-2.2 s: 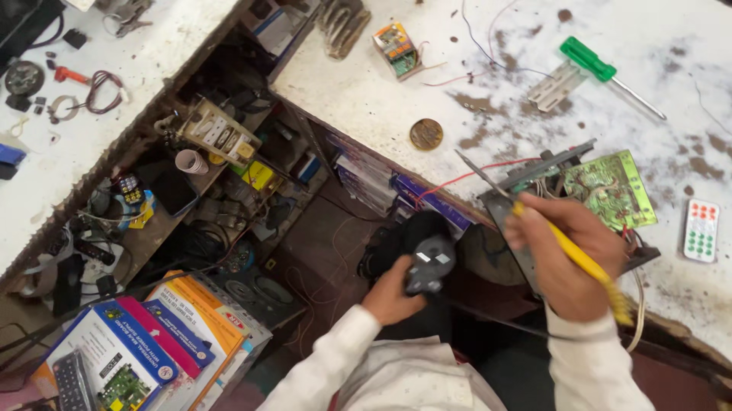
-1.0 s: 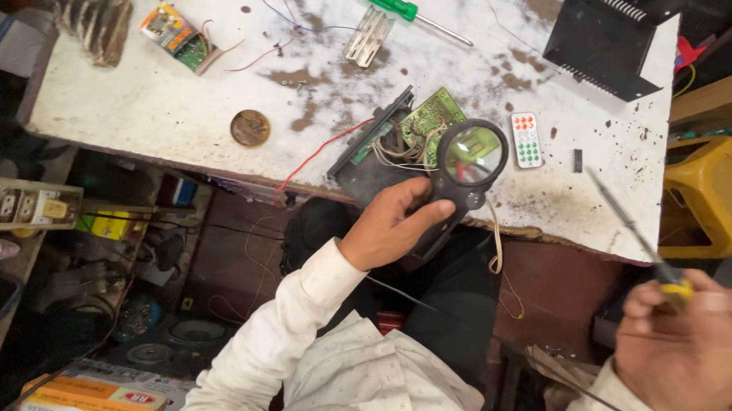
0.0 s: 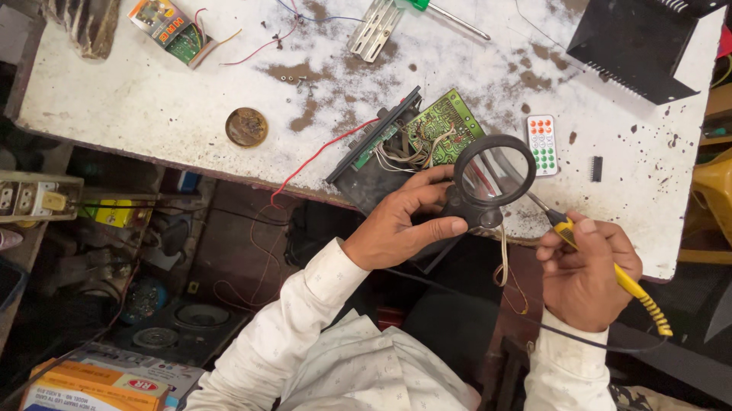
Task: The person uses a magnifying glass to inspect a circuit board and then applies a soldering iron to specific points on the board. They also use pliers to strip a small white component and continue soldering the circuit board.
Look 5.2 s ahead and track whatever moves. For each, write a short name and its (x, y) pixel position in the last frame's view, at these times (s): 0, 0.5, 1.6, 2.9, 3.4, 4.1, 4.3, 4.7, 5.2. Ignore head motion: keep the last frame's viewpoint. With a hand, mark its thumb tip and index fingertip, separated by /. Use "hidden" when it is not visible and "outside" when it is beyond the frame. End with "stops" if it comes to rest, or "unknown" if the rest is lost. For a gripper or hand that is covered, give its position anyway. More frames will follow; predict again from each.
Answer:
yellow soldering iron: (580, 242) (577, 235) (579, 234) (556, 245) (555, 246) (554, 248) (550, 247) (544, 245) (543, 246)
right hand: (587, 224)/(573, 226) (589, 218)/(572, 215) (591, 214)/(573, 212) (552, 225)/(548, 224) (552, 227)/(549, 227) (553, 228)/(549, 228) (546, 228)/(544, 227) (540, 229)/(540, 227) (538, 229)/(540, 227)

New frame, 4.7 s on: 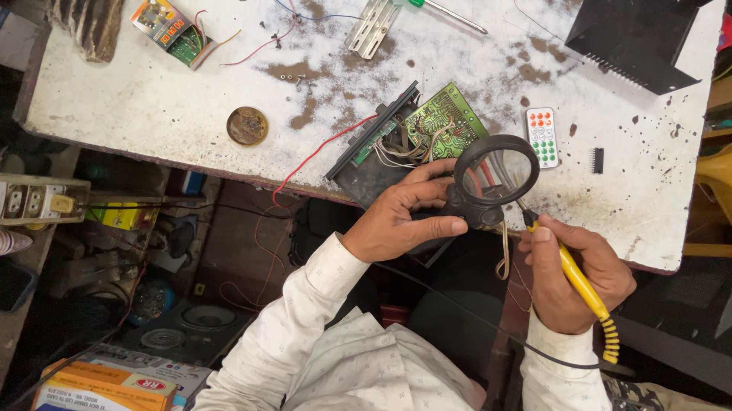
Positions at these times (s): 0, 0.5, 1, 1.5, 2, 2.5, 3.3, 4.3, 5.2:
black magnifying glass: (489, 185) (489, 184) (488, 184) (486, 183) (488, 183) (486, 180) (484, 179) (486, 179) (471, 168)
yellow soldering iron: (550, 243) (549, 244) (548, 245) (543, 241) (543, 241) (542, 240) (551, 239) (561, 247) (609, 271)
left hand: (459, 231)/(471, 203) (458, 229)/(470, 199) (457, 230)/(470, 198) (456, 229)/(469, 196) (457, 230)/(469, 198) (455, 227)/(467, 196) (452, 225)/(465, 196) (455, 222)/(468, 197) (441, 207)/(454, 176)
right hand: (545, 226)/(546, 225) (544, 227)/(546, 224) (543, 227)/(544, 225) (538, 224)/(540, 224) (538, 224)/(539, 222) (538, 222)/(538, 221) (550, 220)/(545, 219) (564, 232)/(559, 229) (638, 276)/(624, 266)

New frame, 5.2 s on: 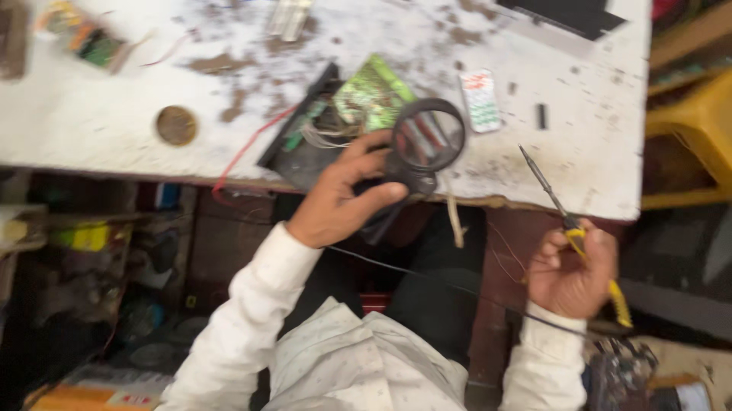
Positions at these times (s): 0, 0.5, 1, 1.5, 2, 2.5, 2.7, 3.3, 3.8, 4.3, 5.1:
yellow soldering iron: (575, 234) (490, 210) (480, 201) (476, 201) (486, 197) (521, 175) (532, 164) (552, 146) (535, 156) (539, 142) (536, 140)
left hand: (398, 193)/(408, 161) (402, 191)/(411, 162) (406, 192)/(413, 169) (405, 192)/(414, 167) (405, 191)/(413, 163) (400, 190)/(409, 159) (399, 189)/(407, 158) (397, 189)/(405, 161) (397, 188)/(406, 161) (397, 190)/(402, 172) (396, 186)/(391, 174)
right hand: (602, 235)/(588, 227) (485, 193)/(487, 188) (470, 188)/(473, 182) (464, 189)/(468, 175) (478, 182)/(481, 179) (524, 159)/(516, 161) (541, 145)/(526, 148) (555, 128)/(541, 136) (551, 136)/(535, 143) (545, 122)/(535, 136) (541, 120)/(531, 130)

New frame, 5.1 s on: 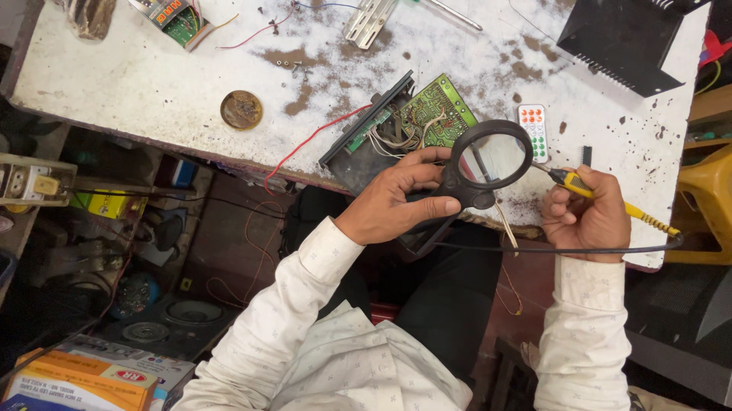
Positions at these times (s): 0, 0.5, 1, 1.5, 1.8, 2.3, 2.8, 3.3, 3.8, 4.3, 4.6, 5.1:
yellow soldering iron: (581, 187) (582, 196) (564, 224) (560, 224) (557, 225) (553, 226) (597, 278) (576, 255) (532, 232) (533, 228) (540, 226) (550, 228)
left hand: (453, 210)/(444, 197) (454, 211)/(456, 193) (453, 216)/(460, 197) (452, 213)/(455, 196) (452, 212)/(455, 195) stops
right hand: (588, 170)/(577, 176) (598, 181)/(580, 184) (574, 205)/(561, 208) (569, 203)/(557, 205) (568, 205)/(556, 207) (561, 207)/(551, 210) (619, 273)/(601, 274) (581, 250)/(576, 244) (522, 217)/(526, 216) (518, 212)/(524, 210) (527, 213)/(534, 199) (559, 212)/(551, 211)

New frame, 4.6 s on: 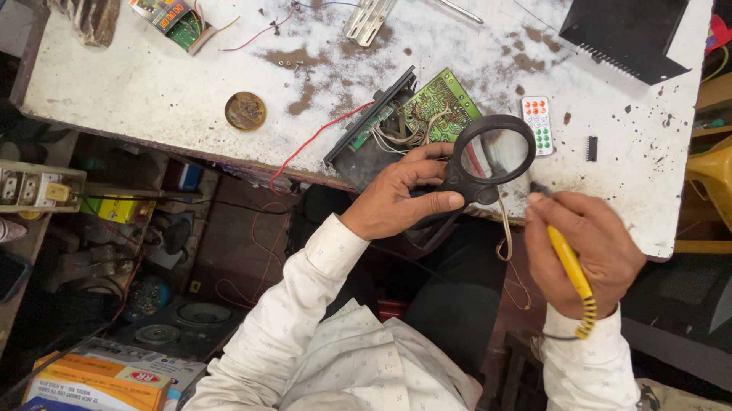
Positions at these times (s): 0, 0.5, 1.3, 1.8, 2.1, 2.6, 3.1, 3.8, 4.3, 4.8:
yellow soldering iron: (549, 223) (559, 224) (549, 223) (568, 217) (550, 221) (541, 223) (540, 222) (598, 273) (554, 249) (533, 231)
right hand: (535, 210)/(542, 196) (567, 208)/(559, 208) (554, 208)/(549, 211) (579, 198)/(567, 207) (553, 200)/(547, 208) (542, 205)/(539, 208) (536, 203)/(537, 207) (614, 262)/(598, 268) (558, 236)/(555, 236) (530, 213)/(534, 215)

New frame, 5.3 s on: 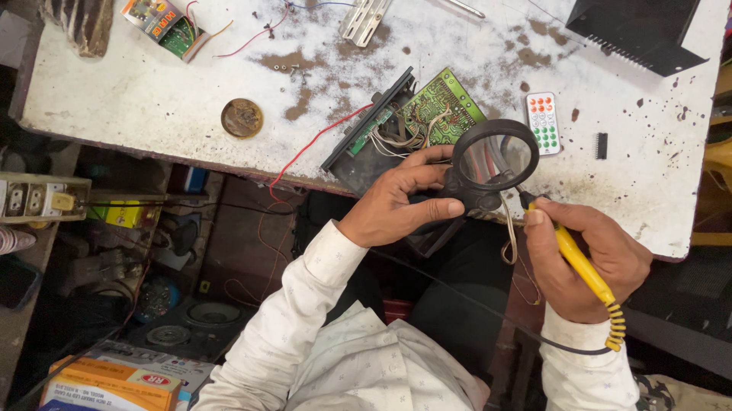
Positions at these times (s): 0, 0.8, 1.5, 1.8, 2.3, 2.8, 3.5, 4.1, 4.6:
black magnifying glass: (488, 169) (479, 169) (477, 170) (472, 171) (469, 172) (468, 174) (468, 178) (474, 176) (483, 169)
yellow soldering iron: (549, 225) (523, 234) (518, 233) (514, 234) (512, 236) (526, 243) (524, 245) (555, 233) (596, 198)
left hand: (456, 212)/(463, 191) (449, 209)/(457, 185) (446, 209)/(457, 183) (444, 213)/(453, 190) (441, 213)/(452, 189) (440, 216)/(452, 189) (440, 221)/(453, 191) (443, 220)/(456, 191) (451, 212)/(460, 191)
right hand: (539, 209)/(544, 208) (508, 235)/(511, 220) (504, 236)/(502, 222) (501, 237)/(498, 225) (497, 239)/(493, 226) (512, 245)/(511, 232) (509, 248)/(511, 234) (543, 233)/(557, 229) (572, 213)/(568, 196)

